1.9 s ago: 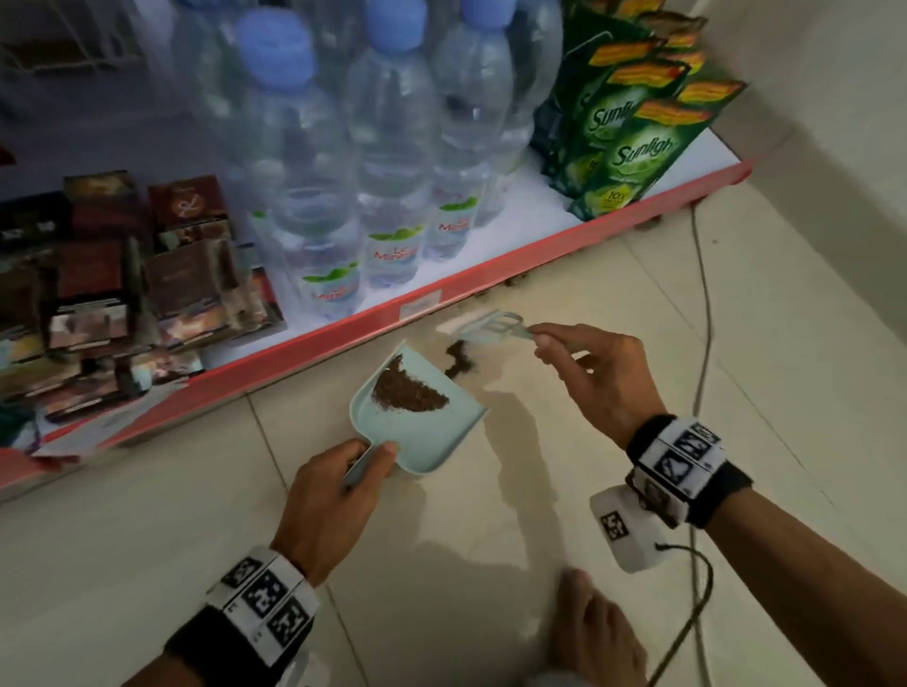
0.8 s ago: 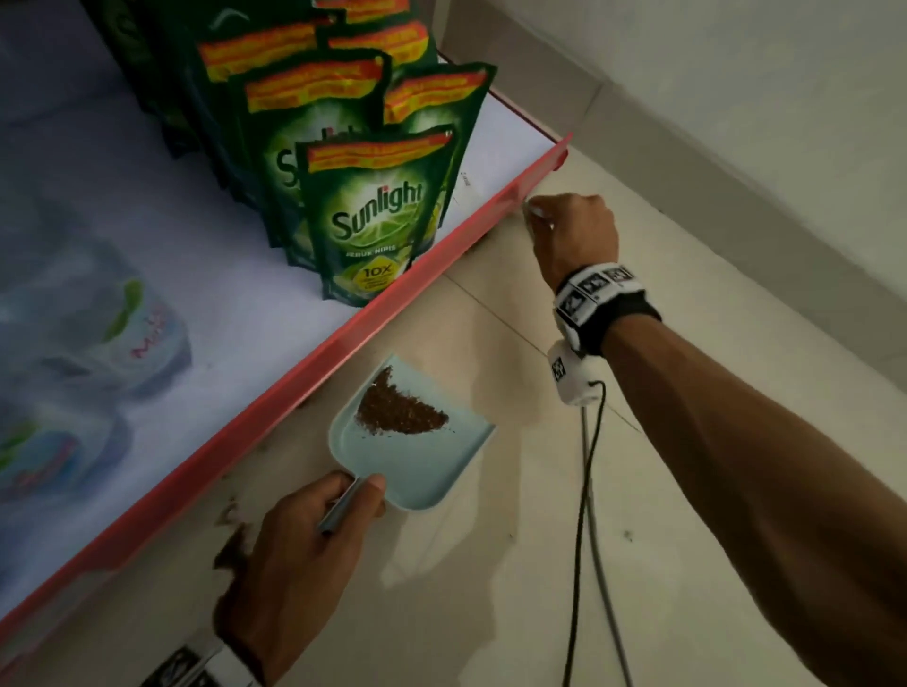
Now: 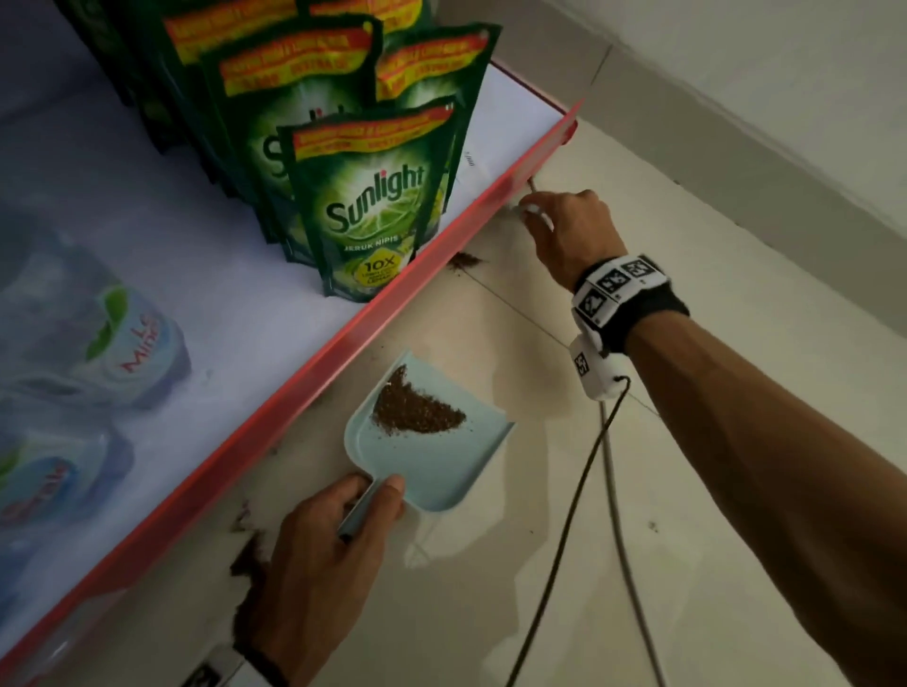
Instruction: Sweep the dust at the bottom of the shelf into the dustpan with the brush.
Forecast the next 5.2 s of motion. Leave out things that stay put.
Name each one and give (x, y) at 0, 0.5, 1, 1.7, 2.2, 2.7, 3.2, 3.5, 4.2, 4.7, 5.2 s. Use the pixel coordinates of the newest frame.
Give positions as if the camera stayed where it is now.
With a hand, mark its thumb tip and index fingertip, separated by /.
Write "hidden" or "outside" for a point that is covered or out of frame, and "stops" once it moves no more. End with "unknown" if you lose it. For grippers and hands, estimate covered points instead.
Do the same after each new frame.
small light blue dustpan: (424, 436) (422, 467) (382, 507) (372, 527) (403, 492) (444, 391) (448, 423) (428, 444) (408, 502) (399, 519) (356, 553)
small light blue hand brush: (526, 208) (508, 231) (447, 305) (447, 301) (446, 347) (502, 228) (499, 227) (405, 329) (390, 351) (364, 391) (397, 376)
left hand: (397, 478)/(400, 520) (394, 516)/(403, 553) (353, 568)/(364, 610) (339, 585)/(352, 627) (371, 540)/(381, 581) (421, 418)/(432, 461) (425, 458)/(431, 499) (406, 482)/(414, 523) (381, 546)/(387, 593) (371, 575)/(364, 613) (325, 610)/(336, 655)
right hand: (530, 213)/(525, 221) (527, 235)/(519, 242) (472, 310)/(463, 321) (466, 297)/(445, 295) (472, 339)/(461, 345) (504, 235)/(484, 225) (509, 227)/(500, 226) (425, 321)/(395, 311) (412, 342)/(368, 333) (403, 380)/(374, 370) (423, 386)/(416, 388)

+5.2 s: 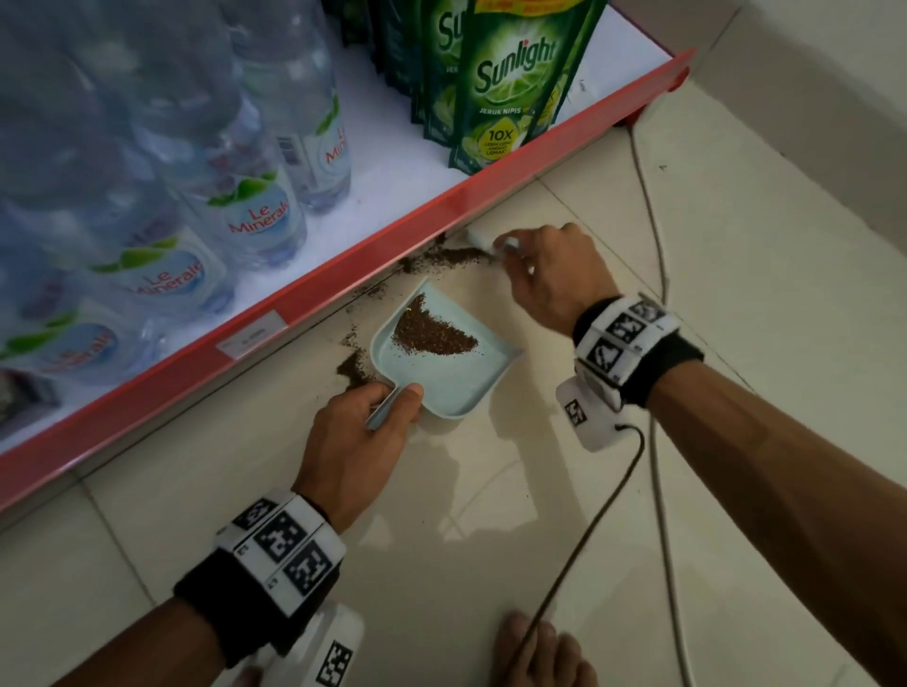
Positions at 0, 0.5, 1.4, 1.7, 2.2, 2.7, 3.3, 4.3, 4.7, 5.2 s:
small light blue dustpan: (441, 353) (417, 364) (380, 370) (383, 370) (374, 374) (375, 380) (368, 388) (344, 390) (337, 400) (344, 409)
small light blue hand brush: (490, 244) (516, 252) (451, 242) (434, 279) (435, 262) (481, 255) (488, 288) (511, 219) (405, 286) (450, 251)
left hand: (412, 385)/(413, 421) (392, 398)/(395, 434) (355, 405)/(362, 443) (356, 408)/(360, 447) (345, 412)/(352, 451) (345, 417)/(352, 456) (339, 426)/(347, 465) (314, 428)/(324, 467) (307, 440)/(315, 481) (314, 451)/(323, 489)
right hand: (511, 251)/(503, 261) (524, 256)/(523, 270) (471, 236)/(451, 224) (464, 281)/(447, 272) (435, 261)/(420, 254) (494, 259)/(480, 255) (503, 299)/(493, 313) (526, 221)/(507, 211) (413, 289)/(382, 282) (460, 256)/(429, 239)

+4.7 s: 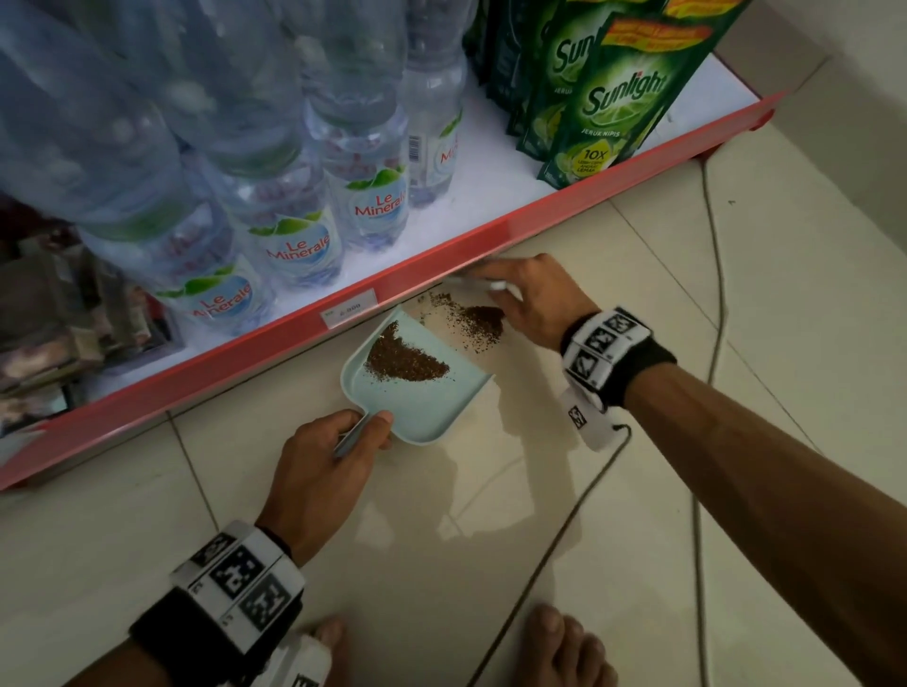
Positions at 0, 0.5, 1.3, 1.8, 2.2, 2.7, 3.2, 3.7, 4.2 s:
small light blue dustpan: (412, 378) (419, 387) (409, 434) (408, 436) (407, 442) (411, 439) (421, 448) (545, 346) (623, 263)
small light blue hand brush: (482, 283) (526, 257) (433, 317) (445, 297) (486, 293) (470, 298) (428, 336) (650, 248) (688, 203)
left hand: (383, 410)/(384, 449) (388, 421)/(392, 457) (377, 467)/(382, 499) (376, 473)/(381, 503) (376, 478)/(381, 510) (380, 477)/(385, 506) (387, 485)/(383, 521) (515, 368)/(512, 401) (597, 278)/(585, 310)
right hand: (489, 287)/(460, 276) (535, 262)/(506, 243) (468, 320)/(430, 317) (465, 303)/(422, 286) (512, 292)/(473, 280) (503, 302)/(454, 288) (470, 341)/(426, 336) (673, 258)/(651, 243) (718, 212)/(693, 203)

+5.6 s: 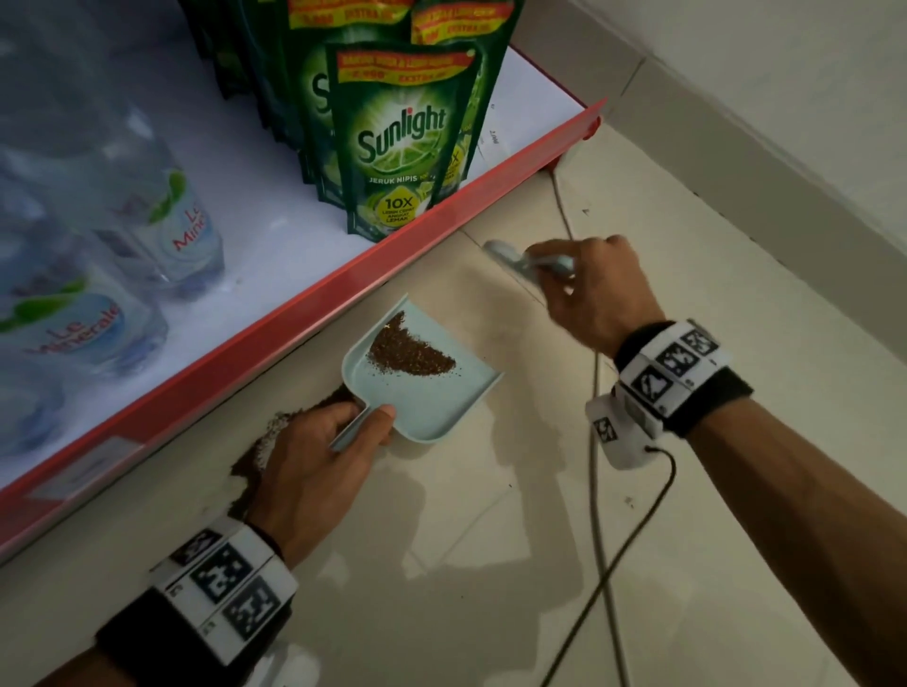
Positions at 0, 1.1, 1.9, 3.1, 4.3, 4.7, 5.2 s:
small light blue dustpan: (417, 373) (402, 359) (379, 384) (286, 528) (143, 624) (149, 624) (94, 669)
small light blue hand brush: (524, 262) (537, 204) (490, 214) (496, 329) (393, 279) (367, 340) (258, 450)
left hand: (386, 405)/(385, 445) (374, 389)/(375, 427) (347, 420)/(353, 456) (251, 584)/(263, 627) outside outside outside
right hand: (545, 269)/(522, 263) (547, 203)/(548, 215) (496, 220)/(491, 218) (505, 343)/(505, 351) (394, 294)/(404, 297) (381, 342)/(354, 323) (276, 436)/(251, 423)

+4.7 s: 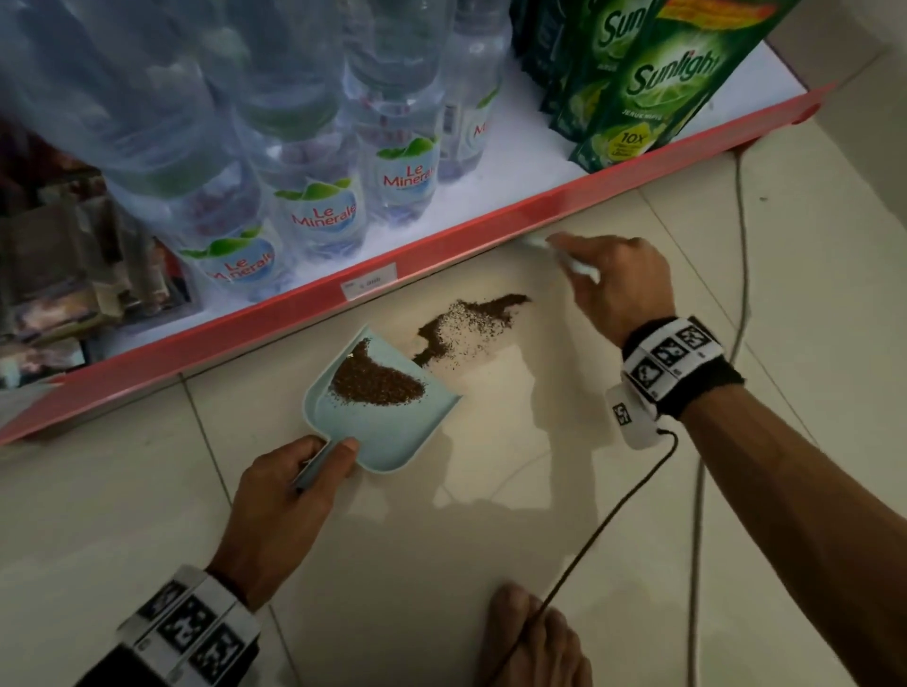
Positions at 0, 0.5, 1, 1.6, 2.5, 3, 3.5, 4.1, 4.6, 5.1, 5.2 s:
small light blue dustpan: (377, 404) (345, 416) (327, 427) (329, 425) (323, 436) (322, 437) (310, 456) (301, 467) (323, 458) (345, 444) (348, 444)
small light blue hand brush: (556, 255) (461, 314) (421, 310) (514, 303) (515, 290) (426, 358) (393, 355) (362, 357) (465, 334) (459, 347) (455, 340)
left hand: (348, 441)/(347, 481) (317, 455)/(318, 496) (301, 468)/(302, 510) (299, 466)/(306, 504) (293, 475)/(298, 513) (291, 480)/(296, 518) (279, 499)/(285, 537) (269, 511)/(273, 550) (292, 499)/(297, 538) (316, 486)/(318, 524) (316, 486)/(320, 521)
right hand: (568, 259)/(548, 239) (480, 305)/(460, 292) (446, 322)/(413, 304) (527, 315)/(511, 313) (523, 299)/(496, 275) (463, 371)/(415, 355) (450, 368)/(391, 354) (372, 358)/(374, 341) (486, 325)/(487, 309) (461, 360)/(455, 339) (460, 347)/(456, 325)

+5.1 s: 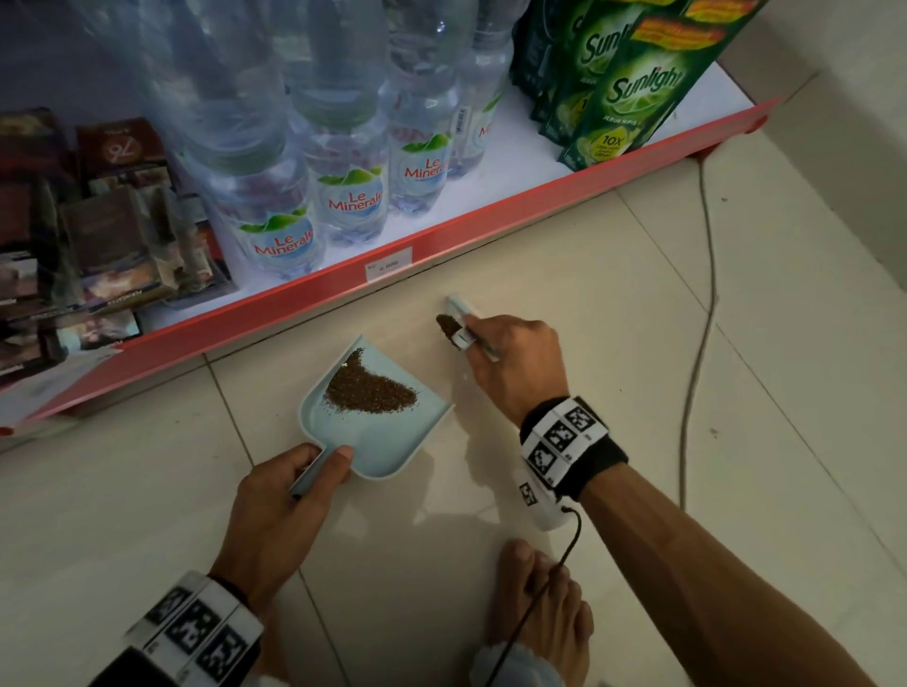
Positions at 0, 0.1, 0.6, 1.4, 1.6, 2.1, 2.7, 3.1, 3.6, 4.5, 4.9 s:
small light blue dustpan: (370, 411) (373, 411) (376, 410) (418, 386) (427, 377) (433, 378) (430, 380) (424, 378) (416, 379) (383, 415) (389, 409)
small light blue hand brush: (466, 326) (463, 319) (434, 314) (494, 313) (467, 343) (481, 331) (465, 353) (499, 285) (444, 357) (462, 332) (421, 296)
left hand: (345, 448)/(347, 484) (345, 448)/(349, 481) (349, 447)/(350, 481) (399, 407)/(387, 441) (410, 394)/(396, 427) (415, 395)/(401, 430) (415, 396)/(407, 436) (407, 396)/(405, 435) (405, 398)/(399, 435) (359, 444)/(366, 484) (371, 441)/(376, 481)
right hand: (469, 336)/(462, 319) (469, 324)/(463, 306) (466, 332)/(436, 318) (497, 317)/(493, 311) (475, 352)/(467, 341) (489, 338)/(484, 331) (478, 359)/(471, 356) (512, 284)/(506, 285) (460, 366)/(444, 360) (498, 336)/(479, 340) (470, 312)/(430, 307)

